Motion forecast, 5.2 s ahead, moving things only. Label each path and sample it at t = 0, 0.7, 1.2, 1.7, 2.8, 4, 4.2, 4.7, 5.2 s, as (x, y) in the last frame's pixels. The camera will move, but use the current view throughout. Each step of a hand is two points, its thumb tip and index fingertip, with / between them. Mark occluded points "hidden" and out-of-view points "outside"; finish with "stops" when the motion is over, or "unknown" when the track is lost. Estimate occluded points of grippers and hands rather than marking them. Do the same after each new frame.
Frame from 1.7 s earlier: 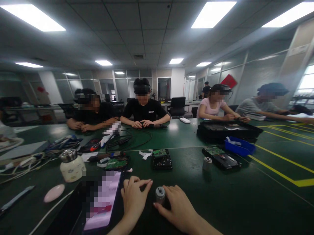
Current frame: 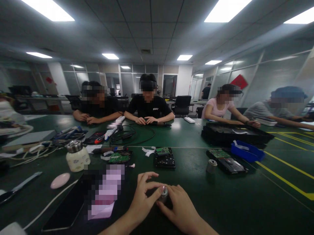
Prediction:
left hand: (163, 187)/(165, 185) (153, 181)/(154, 180) (161, 187)/(162, 187) (162, 189)/(162, 189) (167, 204)/(168, 195) (170, 203)/(168, 194) (167, 203)/(168, 196) (166, 202)/(168, 198) (169, 202)/(169, 199)
right hand: (159, 202)/(159, 192) (158, 202)/(161, 195) (159, 203)/(161, 196) (160, 202)/(162, 195) (173, 187)/(171, 195) (173, 178)/(172, 177) (172, 181)/(168, 179) (168, 188)/(162, 187) (181, 179)/(173, 184)

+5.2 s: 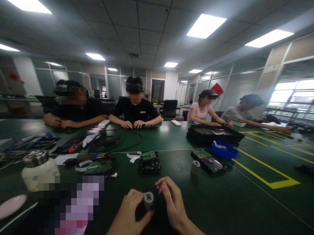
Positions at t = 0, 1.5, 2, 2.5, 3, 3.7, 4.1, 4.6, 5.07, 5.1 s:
right hand: (164, 184)/(157, 190) (160, 186)/(150, 198) (151, 190)/(147, 187) (159, 182)/(158, 178) (151, 194)/(146, 192) (162, 183)/(155, 197) (151, 190)/(148, 190) (159, 183)/(159, 178) (151, 194)/(145, 192) (151, 195)/(144, 194)

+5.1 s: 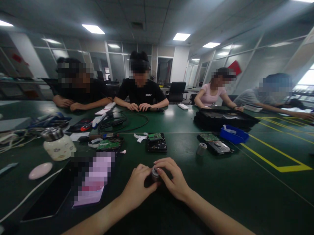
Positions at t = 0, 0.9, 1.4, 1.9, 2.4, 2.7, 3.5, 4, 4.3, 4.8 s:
right hand: (159, 170)/(153, 169) (169, 164)/(162, 175) (169, 165)/(161, 172) (163, 166)/(156, 159) (160, 166)/(155, 161) (159, 165)/(156, 163) (162, 164)/(157, 162) (160, 169)/(156, 171) (163, 166)/(155, 161) (166, 166)/(156, 169)

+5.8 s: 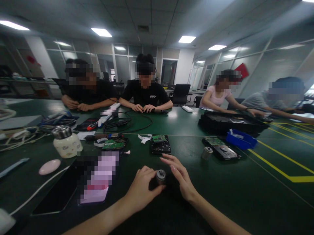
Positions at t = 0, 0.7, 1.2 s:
right hand: (172, 166)/(162, 163) (172, 165)/(162, 162) (174, 163)/(168, 175)

